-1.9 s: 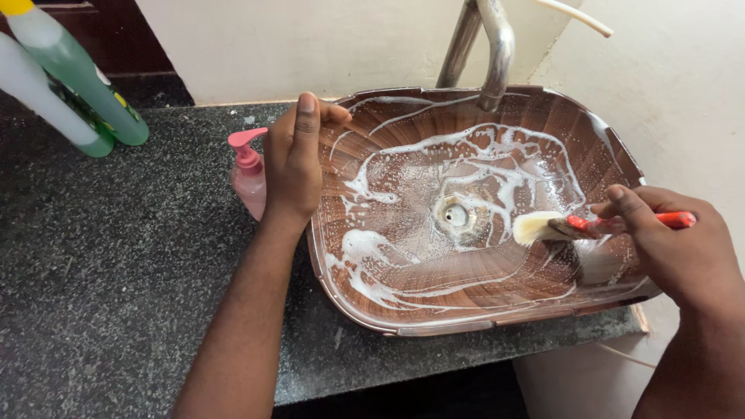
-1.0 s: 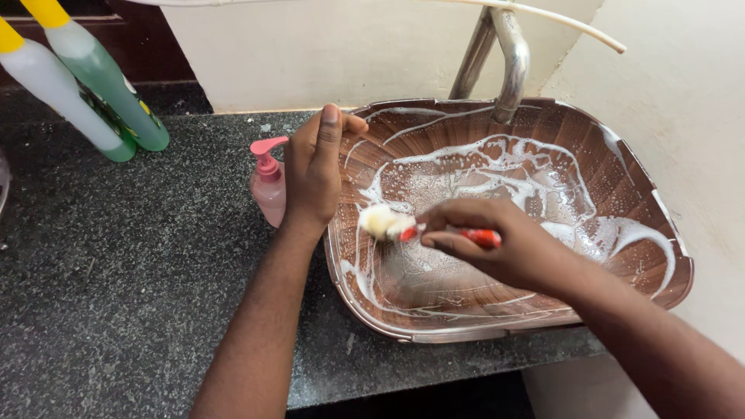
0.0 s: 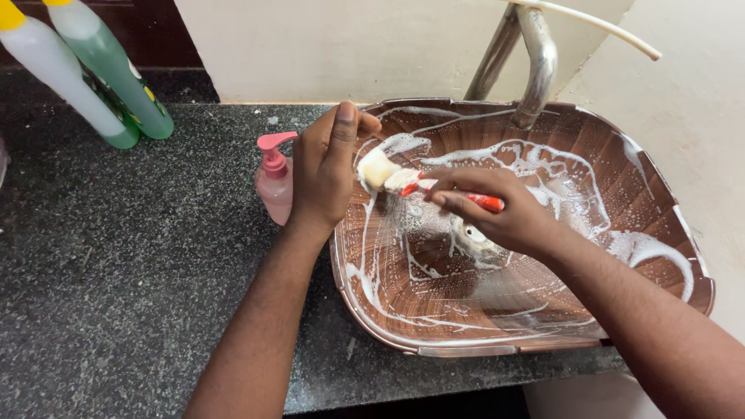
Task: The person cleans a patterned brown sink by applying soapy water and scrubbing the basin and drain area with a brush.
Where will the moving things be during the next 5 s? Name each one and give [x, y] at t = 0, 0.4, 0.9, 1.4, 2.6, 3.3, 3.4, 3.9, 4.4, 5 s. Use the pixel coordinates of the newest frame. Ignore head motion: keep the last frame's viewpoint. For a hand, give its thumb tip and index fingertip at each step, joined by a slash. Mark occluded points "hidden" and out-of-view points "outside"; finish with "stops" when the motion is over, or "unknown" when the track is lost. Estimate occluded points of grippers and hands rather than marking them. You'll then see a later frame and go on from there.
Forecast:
red-handled paintbrush with pale bristles: [427, 186] [423, 192] [428, 179] [438, 170] [419, 204] [469, 183] [483, 181] [440, 245] [468, 199] [482, 284]
left hand: [344, 105]/[373, 128] [356, 108]/[377, 132] [365, 113]/[376, 132] stops
right hand: [441, 200]/[428, 191] [428, 216]/[423, 210] [433, 214]/[429, 199] [446, 207]/[439, 196] [427, 240]/[412, 228] [443, 202]/[459, 204] [447, 204]/[473, 207] [473, 231]/[438, 262] [465, 185]/[458, 206] [491, 259]/[491, 294]

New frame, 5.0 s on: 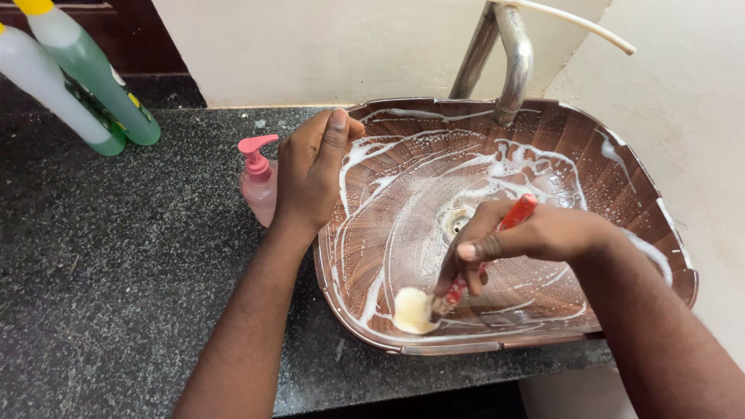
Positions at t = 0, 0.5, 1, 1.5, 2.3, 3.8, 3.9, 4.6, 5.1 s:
red-handled paintbrush with pale bristles: [466, 277] [503, 174] [501, 181] [496, 225] [489, 171] [460, 176] [479, 168] [563, 158] [586, 227]
left hand: [339, 111]/[357, 134] [338, 110]/[356, 133] [342, 111]/[359, 132] [341, 109]/[358, 130] [342, 109]/[361, 132] [352, 115]/[361, 135] stops
right hand: [473, 251]/[475, 287] [500, 163]/[500, 175] [490, 159]/[477, 182] [492, 184]/[492, 216] [464, 179]/[458, 174] [465, 210]/[449, 202] [481, 202]/[468, 185] [537, 184]/[540, 184] [533, 211]/[555, 210]

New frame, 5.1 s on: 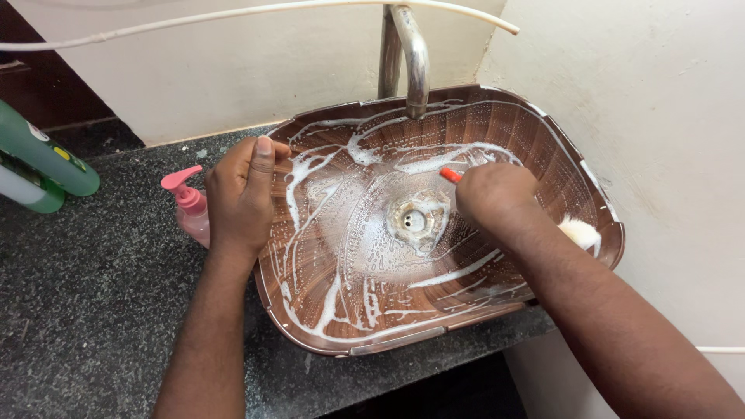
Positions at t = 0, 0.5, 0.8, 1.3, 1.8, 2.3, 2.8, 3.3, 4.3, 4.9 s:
red-handled paintbrush with pale bristles: [518, 207] [471, 163] [479, 189] [392, 202] [407, 161] [472, 137] [496, 155] [520, 199] [420, 267] [510, 262]
right hand: [468, 200]/[489, 196] [450, 188]/[455, 183] [445, 183]/[458, 194] [407, 223]/[377, 222] [419, 188]/[402, 173] [468, 161]/[463, 149] [471, 176]/[478, 163] [469, 204]/[488, 201] [419, 271]/[424, 284] [502, 269]/[501, 278]

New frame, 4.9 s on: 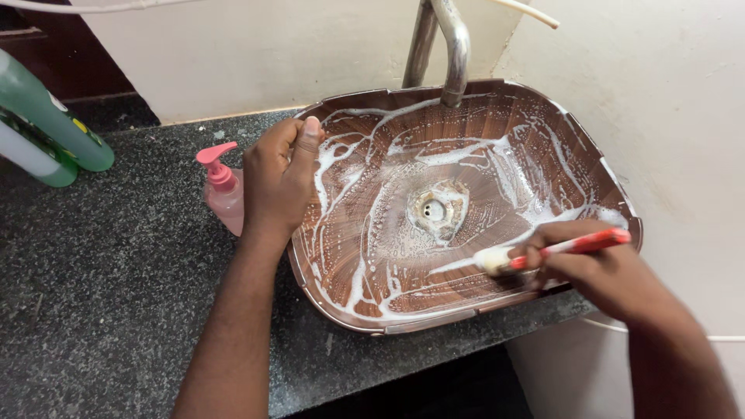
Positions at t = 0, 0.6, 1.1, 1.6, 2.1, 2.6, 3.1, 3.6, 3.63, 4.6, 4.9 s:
red-handled paintbrush with pale bristles: [545, 253] [556, 157] [396, 181] [381, 167] [364, 177] [369, 160] [365, 170] [358, 181] [356, 180] [359, 191] [362, 165]
left hand: [313, 120]/[315, 142] [312, 121]/[317, 138] [315, 126]/[312, 152] [317, 130]/[317, 144] [318, 128]/[319, 145] [321, 131]/[317, 139] [297, 120]/[312, 130] stops
right hand: [537, 259]/[535, 268] [560, 159]/[545, 168] [391, 196]/[392, 194] [365, 170]/[369, 150] [365, 189]/[360, 173] [369, 179]/[357, 165] [366, 189]/[353, 181] [367, 202]/[349, 192] [364, 201]/[348, 191] [356, 217]/[345, 207] [369, 192]/[351, 177]

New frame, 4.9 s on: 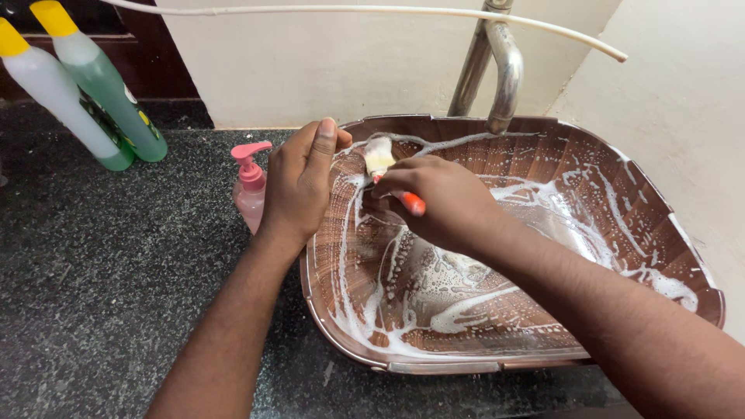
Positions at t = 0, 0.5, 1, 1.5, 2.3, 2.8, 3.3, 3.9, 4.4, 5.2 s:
red-handled paintbrush with pale bristles: [390, 182] [432, 247] [442, 239] [468, 185] [492, 171] [450, 226] [497, 205] [464, 244] [471, 206] [498, 235]
left hand: [326, 123]/[342, 141] [326, 124]/[344, 143] [327, 121]/[342, 140] [332, 126]/[344, 145] [337, 125]/[347, 142] [337, 129]/[345, 147] [340, 129]/[346, 145] [341, 131]/[347, 146] [345, 132]/[341, 150] [355, 143]/[348, 151]
right hand: [394, 211]/[378, 193] [442, 271]/[432, 279] [449, 248]/[435, 250] [464, 206]/[458, 191] [486, 186]/[485, 178] [446, 239]/[433, 230] [484, 226]/[497, 230] [455, 259]/[460, 254] [458, 215]/[462, 210] [491, 244]/[481, 245]

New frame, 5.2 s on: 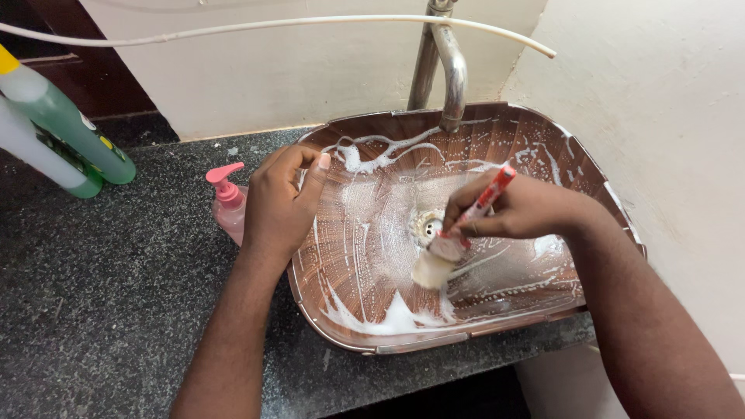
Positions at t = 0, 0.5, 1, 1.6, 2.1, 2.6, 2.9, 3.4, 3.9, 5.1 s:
red-handled paintbrush with pale bristles: [462, 226] [500, 240] [510, 234] [580, 251] [485, 285] [365, 273] [370, 300] [410, 331] [463, 307] [654, 211]
left hand: [325, 159]/[320, 166] [328, 162]/[320, 164] [325, 162]/[319, 164] [326, 163]/[318, 165] [326, 165]/[319, 166] [265, 150]/[315, 164] [264, 152]/[314, 164] [319, 160]/[313, 163] stops
right hand: [457, 235]/[449, 236] [491, 247]/[486, 251] [491, 237]/[495, 236] [560, 235]/[565, 246] [452, 280]/[462, 285] [340, 279]/[348, 274] [348, 317]/[355, 298] [395, 367]/[379, 345] [468, 315]/[454, 300] [639, 210]/[647, 194]

